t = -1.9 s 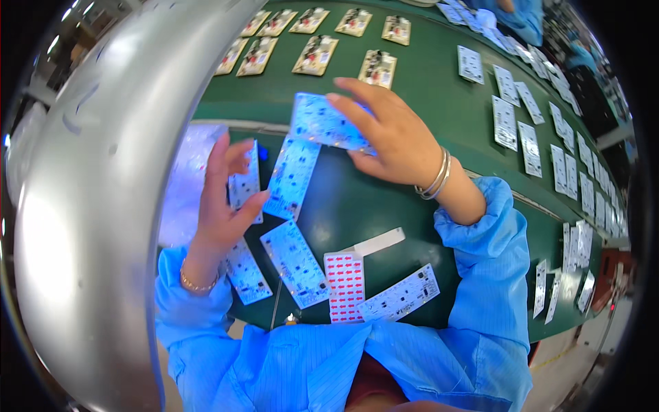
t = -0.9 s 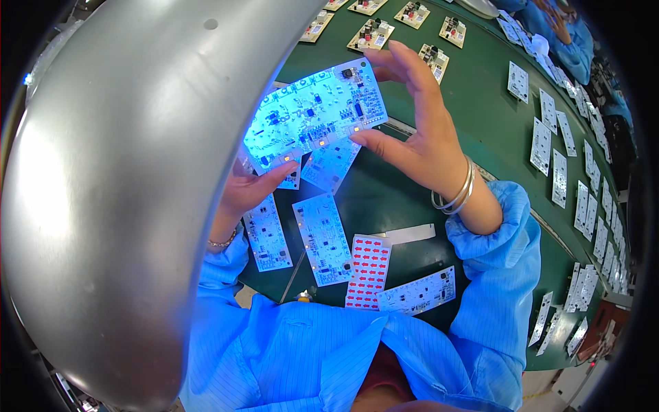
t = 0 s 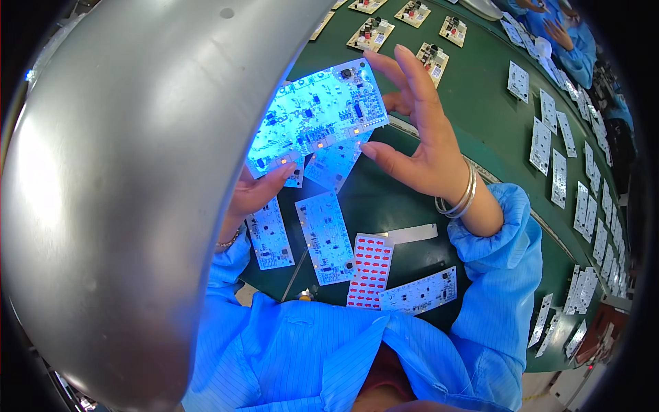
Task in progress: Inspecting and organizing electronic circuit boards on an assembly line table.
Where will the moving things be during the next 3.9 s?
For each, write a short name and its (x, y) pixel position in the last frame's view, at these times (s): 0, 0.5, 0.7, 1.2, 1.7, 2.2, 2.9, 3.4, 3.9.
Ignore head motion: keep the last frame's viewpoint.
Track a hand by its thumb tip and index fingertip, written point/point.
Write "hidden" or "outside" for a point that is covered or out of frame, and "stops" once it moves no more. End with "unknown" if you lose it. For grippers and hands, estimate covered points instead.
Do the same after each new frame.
white and beige circuit board: (316, 115) (318, 116) (315, 116) (337, 123) (377, 95) (465, 78) (456, 68) stops
white and beige circuit board: (540, 145) (540, 145) (540, 145) (540, 145) (540, 145) (540, 145) (442, 94) (319, 126) (339, 97)
left hand: (294, 163)/(216, 102) (308, 155)/(243, 99) (301, 152)/(248, 85) (272, 104)/(321, 119) (269, 108)/(313, 118) (276, 109)/(309, 120) (301, 138)/(301, 103) (316, 160)/(293, 84) (304, 152)/(220, 82)
right hand: (368, 145)/(393, 45) (372, 143)/(378, 64) (374, 137)/(371, 71) (390, 90)/(377, 106) (435, 88)/(418, 102) (486, 98)/(485, 104) (451, 120)/(449, 76) (366, 146)/(331, 104) (380, 131)/(392, 62)

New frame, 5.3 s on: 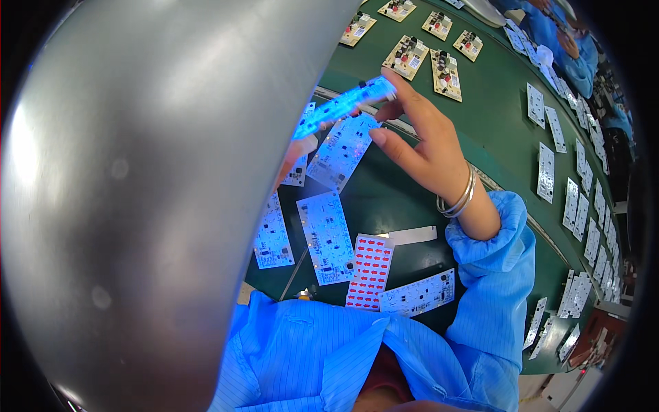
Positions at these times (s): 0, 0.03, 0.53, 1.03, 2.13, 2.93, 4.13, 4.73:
white and beige circuit board: (342, 107) (340, 107) (341, 134) (317, 135) (358, 145) (476, 92) stops
white circuit board: (546, 172) (546, 172) (546, 172) (546, 172) (546, 172) (546, 172) (402, 194) (391, 168)
left hand: (295, 146)/(279, 94) (286, 136)/(285, 101) (265, 100)/(326, 141) (262, 99)/(310, 112) (277, 114)/(327, 96) (296, 125)/(327, 131) (359, 214)/(362, 144) (344, 200)/(339, 131)
right hand: (377, 135)/(385, 70) (379, 133)/(384, 72) (397, 102)/(373, 101) (404, 112)/(363, 103) (396, 124)/(371, 119) (507, 119)/(513, 108) (403, 201)/(398, 173) (410, 198)/(422, 140)

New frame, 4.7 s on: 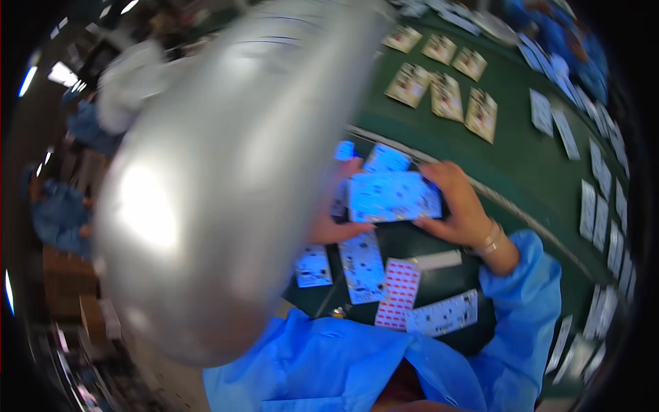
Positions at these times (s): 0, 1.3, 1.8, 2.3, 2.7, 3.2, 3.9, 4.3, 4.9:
white circuit board: (394, 197) (374, 154) (390, 168) (461, 206) (469, 237) stops
left hand: (365, 225)/(357, 168) (344, 191)/(286, 131) (335, 180)/(286, 130) (423, 200)/(438, 133) (439, 239)/(461, 191) (388, 208)/(403, 162) (333, 167)/(333, 147) (325, 167)/(326, 145) (361, 148)/(363, 116)
right hand: (421, 220)/(425, 170) (554, 275)/(555, 265) outside (506, 366)/(506, 370) (535, 253)/(537, 251) (554, 253)/(556, 247) (589, 280)/(592, 265) (604, 257)/(607, 229) (425, 154)/(423, 91)

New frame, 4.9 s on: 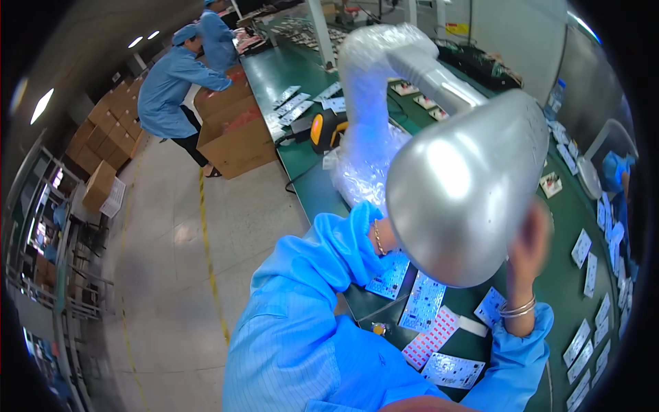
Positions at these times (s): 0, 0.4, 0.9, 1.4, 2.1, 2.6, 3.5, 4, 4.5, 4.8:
white and beige circuit board: hidden hidden (535, 227) (507, 210) (482, 243) (486, 241) (506, 247) (521, 239) (527, 236) (530, 244)
left hand: (473, 213)/(485, 192) (437, 192)/(449, 165) (381, 165)/(391, 130) (464, 195)/(475, 200) (450, 172)/(471, 215) (459, 194)/(477, 202) (468, 209)/(466, 254) (467, 197)/(487, 228) (469, 204)/(495, 222) (475, 210)/(489, 220)
right hand: (517, 240)/(529, 199) (515, 238)/(523, 206) (547, 247)/(551, 214) (532, 220)/(527, 214) (515, 237)/(486, 221) (496, 255)/(497, 223) (514, 260)/(509, 238) (527, 249)/(527, 228) (529, 247)/(532, 229) (523, 254)/(532, 235)

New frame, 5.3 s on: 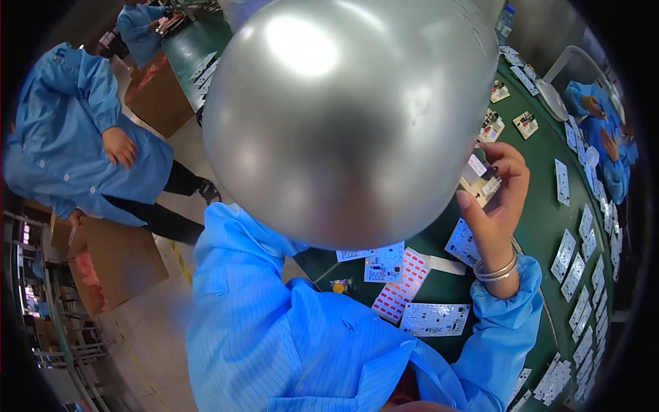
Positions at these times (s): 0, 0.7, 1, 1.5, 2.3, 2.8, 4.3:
white and beige circuit board: (473, 175) (501, 163) (531, 190) (513, 210) (488, 231) (507, 223) (485, 206)
left hand: (397, 103)/(419, 124) (419, 172)/(446, 170) (429, 258)/(475, 227) (438, 222)/(462, 194) (409, 218)/(436, 168) (415, 227)/(446, 186) (408, 213)/(416, 171)
right hand: (457, 190)/(492, 163) (528, 207)/(533, 162) (576, 253)/(562, 188) (523, 274)/(564, 219) (478, 291)/(538, 231) (516, 283)/(559, 222) (505, 273)/(541, 192)

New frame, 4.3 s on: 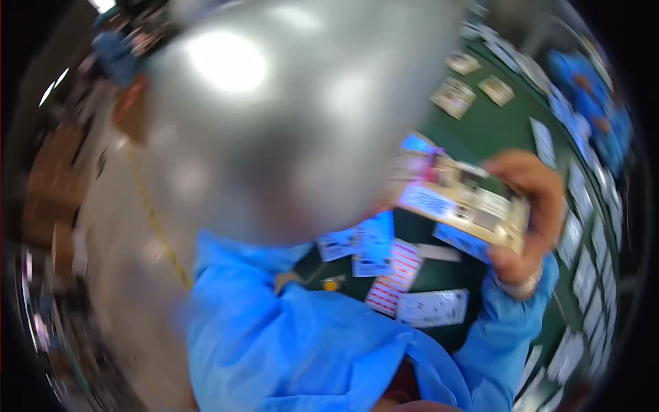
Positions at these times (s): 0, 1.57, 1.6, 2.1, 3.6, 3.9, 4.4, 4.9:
white and beige circuit board: (458, 196) hidden hidden (616, 192) (496, 124) stops
white circuit board: (574, 224) (574, 224) (574, 224) (574, 224) (574, 224) (558, 207) (476, 172) (485, 173)
left hand: (389, 209)/(391, 170) (402, 209)/(412, 187) (401, 209)/(410, 187) (405, 214)/(408, 203) (419, 231)/(427, 224) (417, 235)/(427, 230) (413, 195)/(401, 124) (414, 194)/(362, 103)

